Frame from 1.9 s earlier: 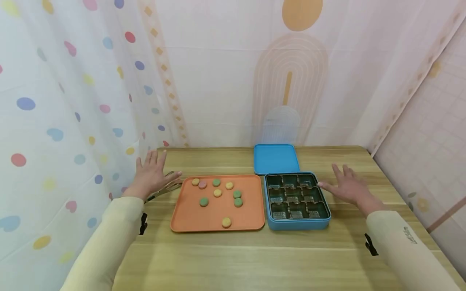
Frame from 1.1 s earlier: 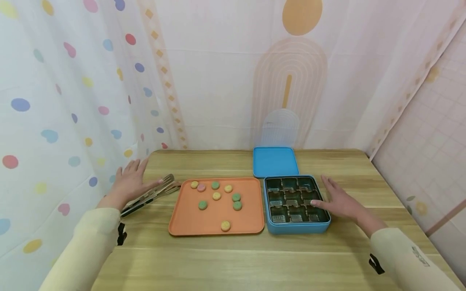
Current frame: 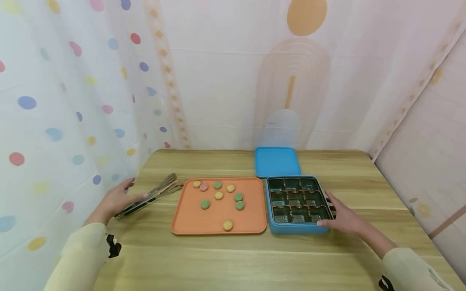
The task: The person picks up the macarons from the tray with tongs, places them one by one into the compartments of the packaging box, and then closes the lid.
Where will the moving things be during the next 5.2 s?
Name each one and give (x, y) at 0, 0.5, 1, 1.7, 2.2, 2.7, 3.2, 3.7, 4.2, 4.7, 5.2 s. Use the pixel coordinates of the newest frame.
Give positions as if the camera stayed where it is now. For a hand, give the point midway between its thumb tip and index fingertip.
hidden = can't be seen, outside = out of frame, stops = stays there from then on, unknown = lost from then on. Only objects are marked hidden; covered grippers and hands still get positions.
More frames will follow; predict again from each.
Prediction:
metal tongs: (151, 196) (151, 197) (150, 196) (153, 195) (153, 191) (157, 185) (163, 182) (166, 181) (170, 185) (173, 195) (173, 206)
left hand: (132, 185) (131, 195) (133, 202) (135, 203) (134, 200) (137, 193) (143, 188) (148, 187) (152, 192) (153, 200) (153, 209)

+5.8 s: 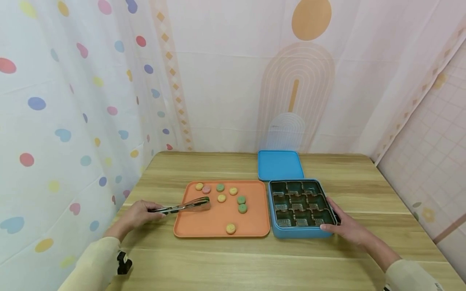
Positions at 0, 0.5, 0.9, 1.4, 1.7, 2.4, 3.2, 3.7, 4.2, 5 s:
metal tongs: (178, 208) (179, 205) (187, 199) (205, 191) (217, 189) (251, 194) (259, 207) (259, 206) (255, 198) (227, 191)
green macaron: (206, 205) (205, 202) (211, 196) (231, 190) (242, 188) (278, 196) (286, 213) (284, 223) stops
left hand: (157, 212) (156, 211) (165, 205) (182, 196) (194, 192) (224, 198) (232, 208) (233, 208) (229, 201) (204, 194)

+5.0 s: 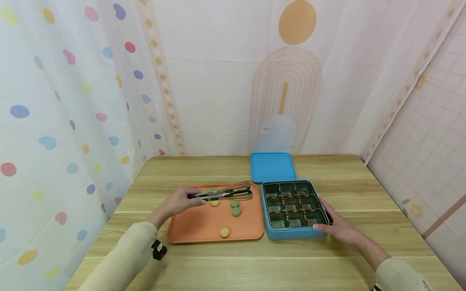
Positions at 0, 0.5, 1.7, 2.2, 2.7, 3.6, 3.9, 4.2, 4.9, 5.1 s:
metal tongs: (220, 194) (206, 200) (195, 225) (196, 228) (196, 224) (202, 215) (206, 209) (212, 204) (234, 197) (243, 197)
yellow macaron: (225, 232) (225, 232) (225, 232) (225, 232) (225, 224) (228, 213) (233, 208) (240, 203) (263, 196) (272, 196)
left hand: (197, 198) (183, 206) (170, 227) (171, 229) (171, 226) (175, 219) (180, 214) (187, 210) (208, 202) (214, 201)

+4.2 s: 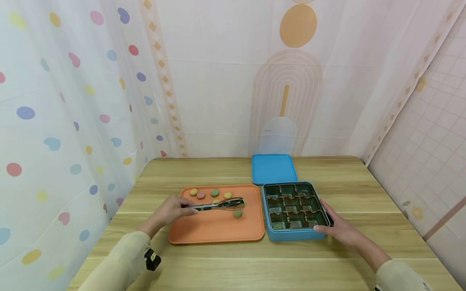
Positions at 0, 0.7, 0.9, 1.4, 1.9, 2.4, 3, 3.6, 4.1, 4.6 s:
metal tongs: (213, 205) (235, 198) (244, 198) (262, 202) (274, 209) (273, 209) (266, 203) (250, 195) (234, 196) (219, 199)
yellow macaron: (241, 204) (264, 197) (273, 197) (292, 203) (303, 213) (295, 224) stops
left hand: (188, 210) (209, 203) (216, 201) (234, 204) (245, 210) (245, 210) (239, 205) (225, 201) (211, 201) (196, 202)

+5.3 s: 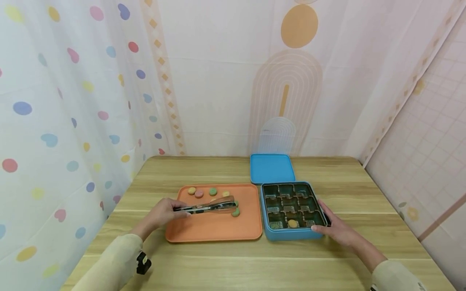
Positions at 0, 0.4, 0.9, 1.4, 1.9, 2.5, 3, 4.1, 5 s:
metal tongs: (206, 207) (204, 210) (208, 213) (208, 213) (209, 213) (209, 211) (213, 210) (221, 203) (223, 201)
green macaron: (235, 213) (235, 213) (235, 213) (237, 212) (238, 210) (243, 210) (247, 203) (247, 201) (248, 198)
left hand: (181, 212) (181, 214) (184, 216) (185, 217) (185, 216) (186, 215) (191, 213) (201, 208) (201, 206)

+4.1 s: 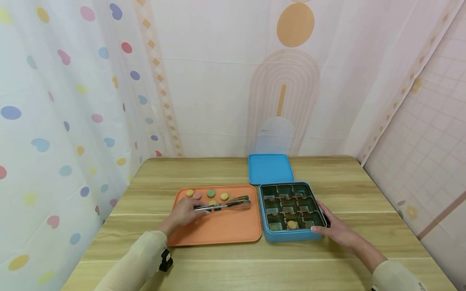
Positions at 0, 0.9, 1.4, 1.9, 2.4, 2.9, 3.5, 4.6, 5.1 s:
metal tongs: (220, 205) (221, 203) (230, 197) (248, 193) (273, 198) (287, 207) (285, 205) (252, 184) (234, 180)
green macaron: (245, 203) (247, 199) (254, 193) (274, 190) (300, 197) (313, 209) (309, 225) stops
left hand: (199, 211) (199, 208) (206, 204) (223, 198) (245, 204) (258, 208) (257, 205) (228, 189) (211, 186)

